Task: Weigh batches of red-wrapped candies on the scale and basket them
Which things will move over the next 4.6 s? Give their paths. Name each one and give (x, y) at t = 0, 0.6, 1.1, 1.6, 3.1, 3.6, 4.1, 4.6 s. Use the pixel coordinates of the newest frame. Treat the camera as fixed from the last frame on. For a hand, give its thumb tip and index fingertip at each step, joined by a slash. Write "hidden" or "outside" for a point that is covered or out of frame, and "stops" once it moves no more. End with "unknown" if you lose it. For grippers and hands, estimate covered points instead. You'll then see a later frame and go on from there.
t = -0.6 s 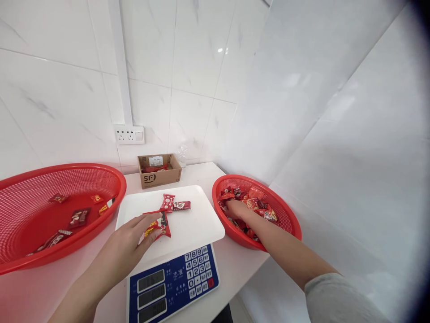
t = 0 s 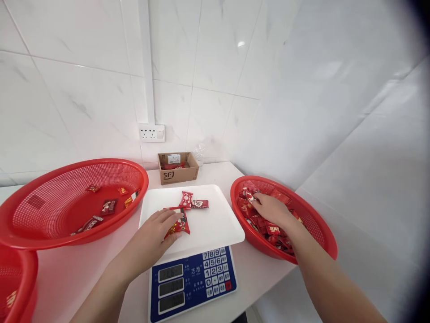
red and white candy packet: (249, 196) (204, 219) (199, 225) stops
left hand: (180, 230)/(184, 217) (179, 233)/(186, 219) (180, 234)/(185, 217) (179, 233)/(186, 221) (179, 231)/(186, 221) (167, 228)/(184, 228) (167, 228)/(185, 226) (174, 232)/(188, 225)
right hand: (253, 200)/(252, 204) (207, 223)/(209, 234) (208, 223)/(202, 213) (204, 220)/(198, 211) (208, 214)/(200, 208) (208, 214)/(201, 207) (206, 215)/(200, 210) (206, 217)/(199, 211)

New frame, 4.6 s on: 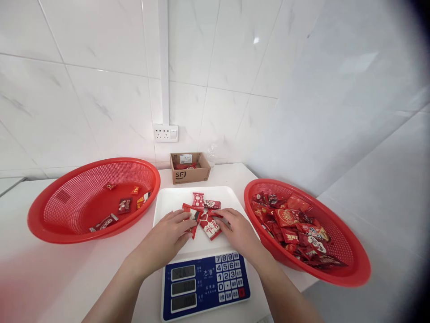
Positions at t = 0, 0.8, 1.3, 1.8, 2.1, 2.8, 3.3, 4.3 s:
left hand: (187, 232)/(201, 226) (192, 238)/(201, 227) (192, 235)/(201, 227) (191, 225)/(195, 216) stops
right hand: (219, 219)/(211, 212) (218, 221)/(211, 212) (217, 221)/(211, 212) (261, 215)/(253, 210) (271, 236)/(257, 229) (262, 220)/(260, 218) (266, 204)/(266, 206) (263, 221)/(264, 219)

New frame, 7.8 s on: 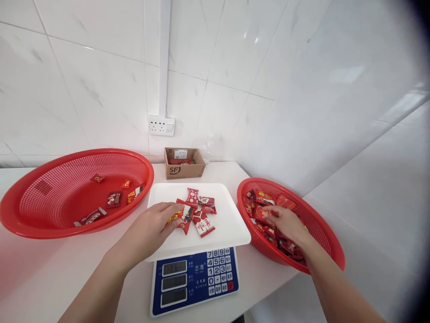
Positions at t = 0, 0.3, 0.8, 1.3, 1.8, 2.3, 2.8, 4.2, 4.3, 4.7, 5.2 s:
small red candy with yellow print: (267, 214) (243, 212) (211, 249) (214, 256) (216, 257) hidden hidden hidden hidden hidden hidden
left hand: (180, 217)/(184, 208) (184, 219)/(188, 212) (207, 255)/(193, 270) (211, 260)/(190, 275) (212, 258)/(194, 275) (189, 226)/(185, 239) (195, 241)/(199, 221) (184, 233)/(195, 228) (184, 233)/(195, 229) (183, 232)/(193, 227) (186, 233)/(195, 223)
right hand: (267, 214)/(261, 211) (243, 216)/(241, 209) (212, 256)/(211, 252) (217, 261)/(226, 278) (213, 266)/(213, 287) (276, 214)/(261, 207) (200, 238)/(196, 219) (204, 234)/(192, 220) stops

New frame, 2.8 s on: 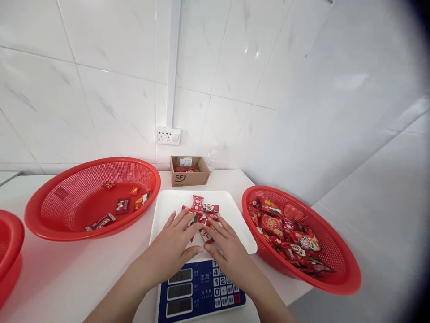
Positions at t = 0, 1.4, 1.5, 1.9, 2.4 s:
left hand: (200, 247)/(204, 227) (190, 239)/(201, 234) (190, 239)/(200, 235) (189, 238)/(199, 233) (191, 239)/(200, 229)

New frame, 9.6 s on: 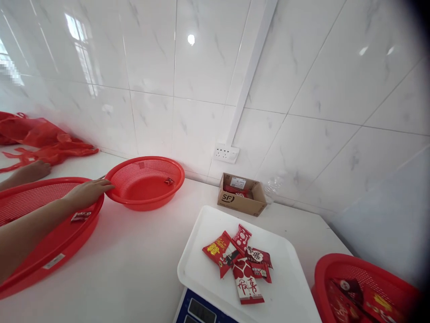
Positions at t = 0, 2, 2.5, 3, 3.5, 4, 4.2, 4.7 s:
large red snack packet with yellow lettering: (222, 252) (216, 251) (225, 276) (230, 295) (227, 283) (228, 290) (229, 295) (229, 295)
red plastic basket, nearly empty: (145, 182) (155, 197) stops
left hand: (102, 186)/(116, 189) (211, 229)/(219, 236) (225, 262)/(228, 259) (225, 287)/(225, 270) (203, 257)/(202, 256) (198, 252)/(193, 279) (198, 259)/(192, 290) (203, 276)/(216, 288)

